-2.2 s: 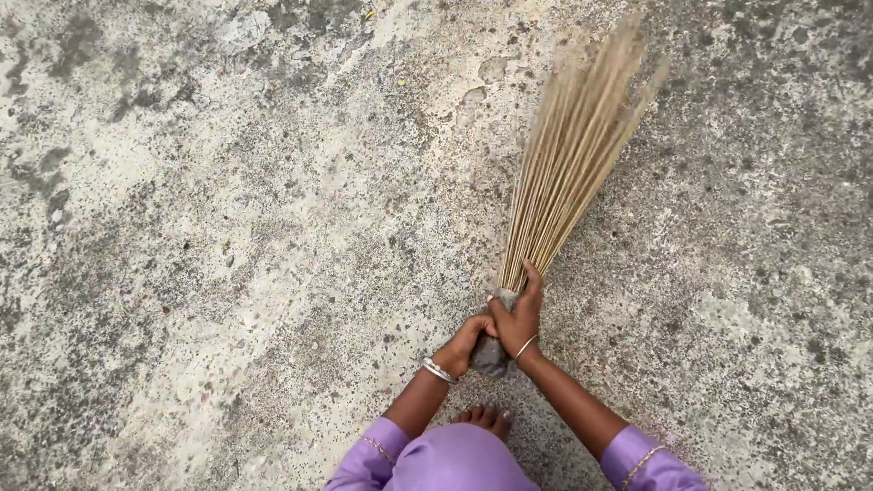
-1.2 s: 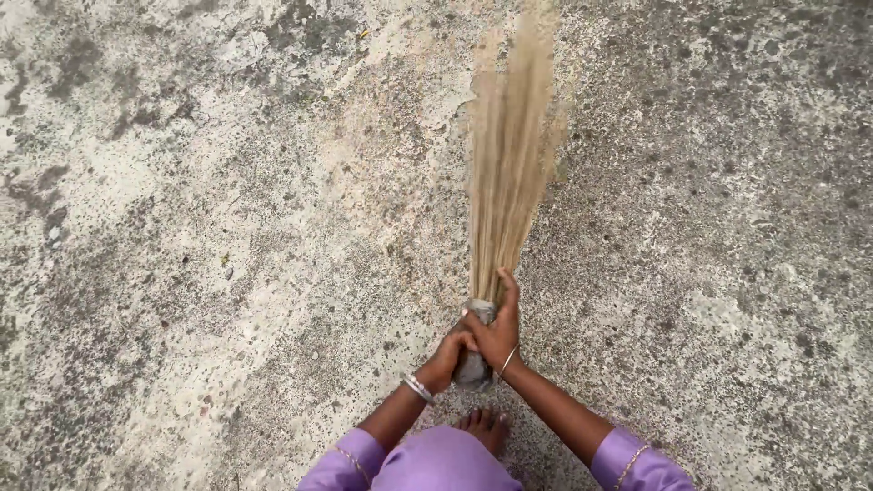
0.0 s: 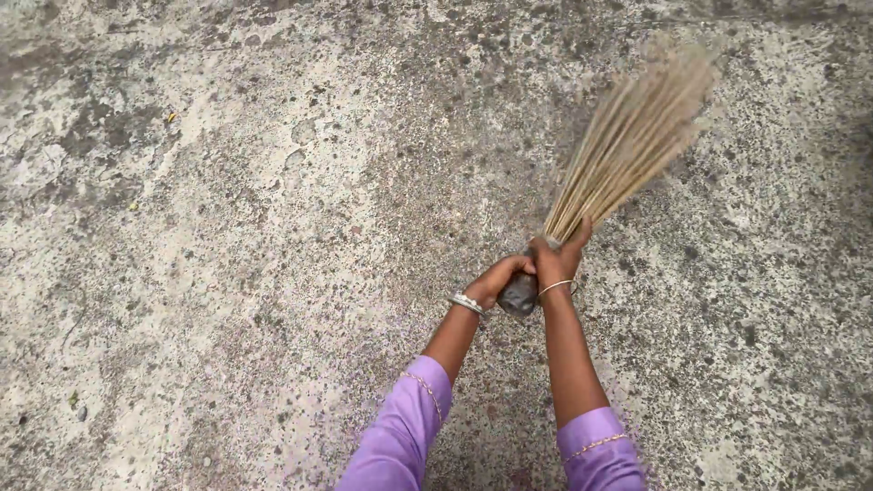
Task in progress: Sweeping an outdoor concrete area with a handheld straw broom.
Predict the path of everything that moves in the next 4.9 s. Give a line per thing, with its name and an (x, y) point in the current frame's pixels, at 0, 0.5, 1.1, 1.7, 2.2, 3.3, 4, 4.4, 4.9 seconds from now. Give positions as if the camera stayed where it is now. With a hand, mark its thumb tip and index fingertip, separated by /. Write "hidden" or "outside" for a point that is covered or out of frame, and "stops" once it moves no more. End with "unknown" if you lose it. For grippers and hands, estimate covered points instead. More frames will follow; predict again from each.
handheld straw broom: (603, 170) (479, 176) (443, 195) (398, 195) (393, 197) (486, 164) (668, 46) (801, 76) (572, 84)
left hand: (530, 261)/(533, 269) (515, 272)/(519, 275) (461, 292)/(469, 295) (425, 297)/(436, 300) (446, 297)/(457, 294) (511, 234)/(526, 237) (682, 92)/(646, 110) (740, 131)/(725, 145) (593, 125)/(603, 136)
right hand: (533, 239)/(581, 208) (501, 261)/(515, 200) (449, 282)/(469, 227) (414, 287)/(424, 231) (426, 289)/(442, 226) (494, 229)/(518, 182) (618, 136)/(684, 83) (695, 148)/(726, 164) (587, 158)/(621, 137)

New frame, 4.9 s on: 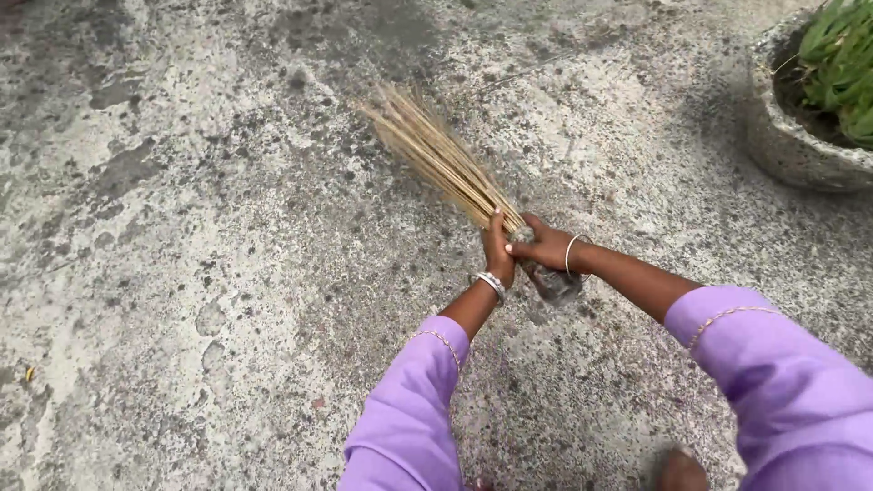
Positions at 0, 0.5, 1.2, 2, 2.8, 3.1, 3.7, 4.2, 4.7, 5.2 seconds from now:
handheld straw broom: (464, 184) (674, 172) (706, 152) (692, 134) (513, 146) (409, 242) (440, 218) (546, 148) (469, 202) (618, 217)
left hand: (500, 214)/(511, 216) (562, 273)/(542, 282) (594, 271)/(577, 263) (531, 267)/(528, 258) (454, 276)/(454, 274) (451, 243)/(447, 238) (436, 238)/(434, 230) (476, 242)/(478, 229) (509, 234)/(492, 235) (585, 271)/(571, 260)
right hand: (511, 249)/(527, 212) (622, 227)/(656, 200) (644, 199)/(688, 177) (629, 186)/(671, 164) (531, 230)/(541, 183) (494, 325)/(475, 268) (479, 297)/(477, 243) (562, 237)/(568, 191) (530, 281)/(516, 228) (542, 281)/(551, 282)

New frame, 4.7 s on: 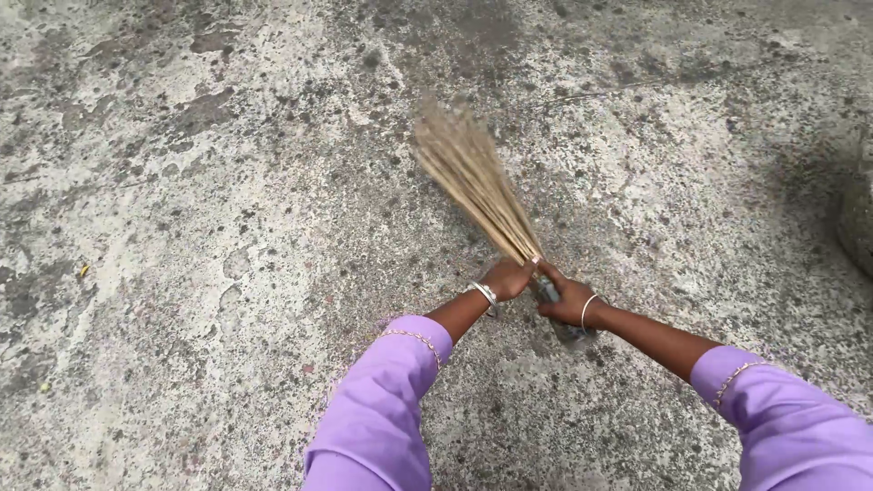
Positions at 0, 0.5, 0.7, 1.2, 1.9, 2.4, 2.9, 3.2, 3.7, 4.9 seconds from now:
handheld straw broom: (501, 218) (656, 272) (495, 229) (509, 241) (664, 224) (502, 233) (690, 215) (515, 230) (739, 247) (704, 175)
left hand: (535, 260)/(519, 256) (604, 319)/(594, 303) (537, 275)/(509, 270) (524, 297)/(499, 287) (551, 286)/(533, 269) (546, 286)/(534, 287) (556, 291)/(547, 298) (564, 290)/(548, 294) (615, 281)/(594, 291) (628, 279)/(611, 287)
right hand: (542, 314)/(541, 257) (555, 316)/(567, 320) (523, 310)/(528, 290) (499, 329)/(523, 304) (574, 278)/(614, 276) (574, 336)/(567, 274) (616, 286)/(664, 263) (581, 320)/(572, 261) (653, 303)/(700, 290) (691, 278)/(726, 230)

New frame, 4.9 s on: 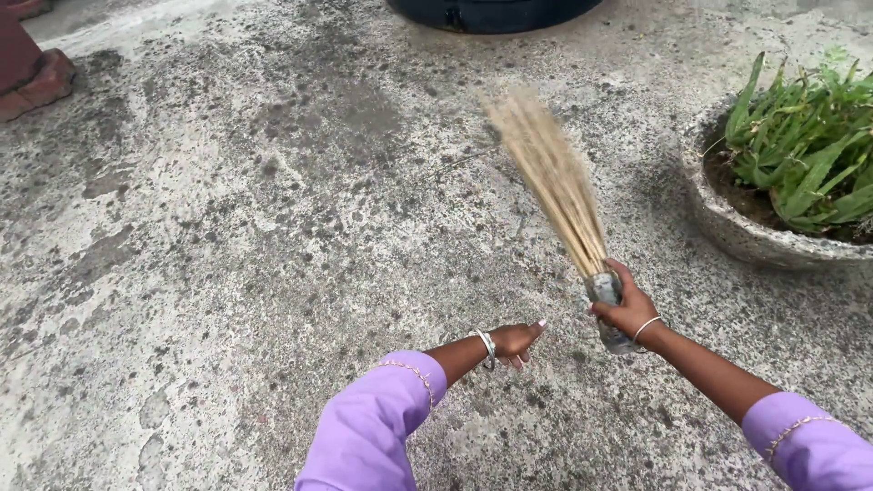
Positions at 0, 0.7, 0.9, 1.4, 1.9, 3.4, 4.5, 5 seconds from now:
handheld straw broom: (570, 218) (434, 262) (509, 252) (493, 279) (541, 246) (585, 306) (497, 223) (576, 161)
left hand: (543, 323)/(535, 331) (502, 307)/(503, 318) (516, 298)/(506, 309) (530, 334)/(521, 332) (549, 319)/(551, 326) (618, 400)/(614, 406) (540, 266)/(518, 288) (615, 200)/(587, 226)
right hand: (589, 311)/(604, 260) (509, 343)/(494, 293) (503, 339)/(526, 294) (536, 373)/(543, 321) (581, 328)/(583, 278) (588, 458)/(617, 405) (537, 290)/(539, 272) (610, 184)/(617, 184)

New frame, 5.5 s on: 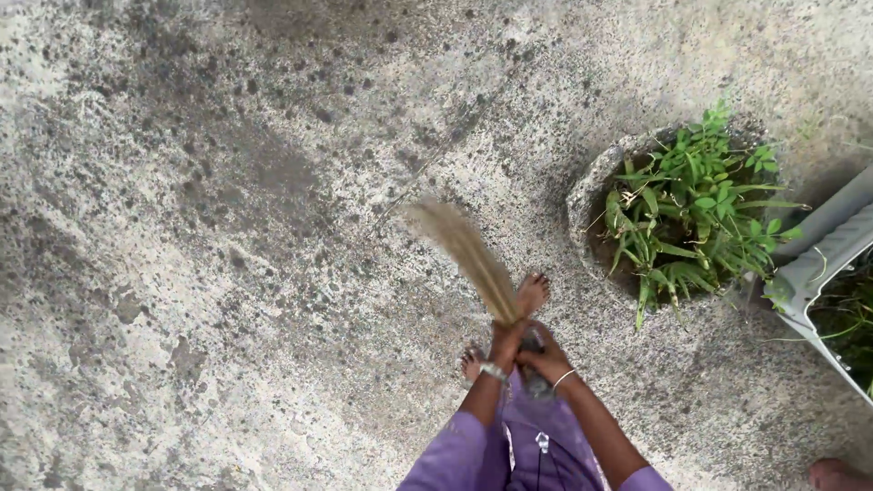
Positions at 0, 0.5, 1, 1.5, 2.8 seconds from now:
handheld straw broom: (490, 284) (441, 253) (394, 158) (437, 103) (515, 52)
left hand: (526, 318)/(523, 320) (500, 284)/(494, 278) (425, 231)/(407, 215) (443, 169)/(435, 161) (524, 125)/(508, 120)
right hand: (517, 356)/(523, 321) (506, 314)/(503, 275) (415, 270)/(431, 234) (421, 197)/(444, 174) (502, 158)/(525, 136)

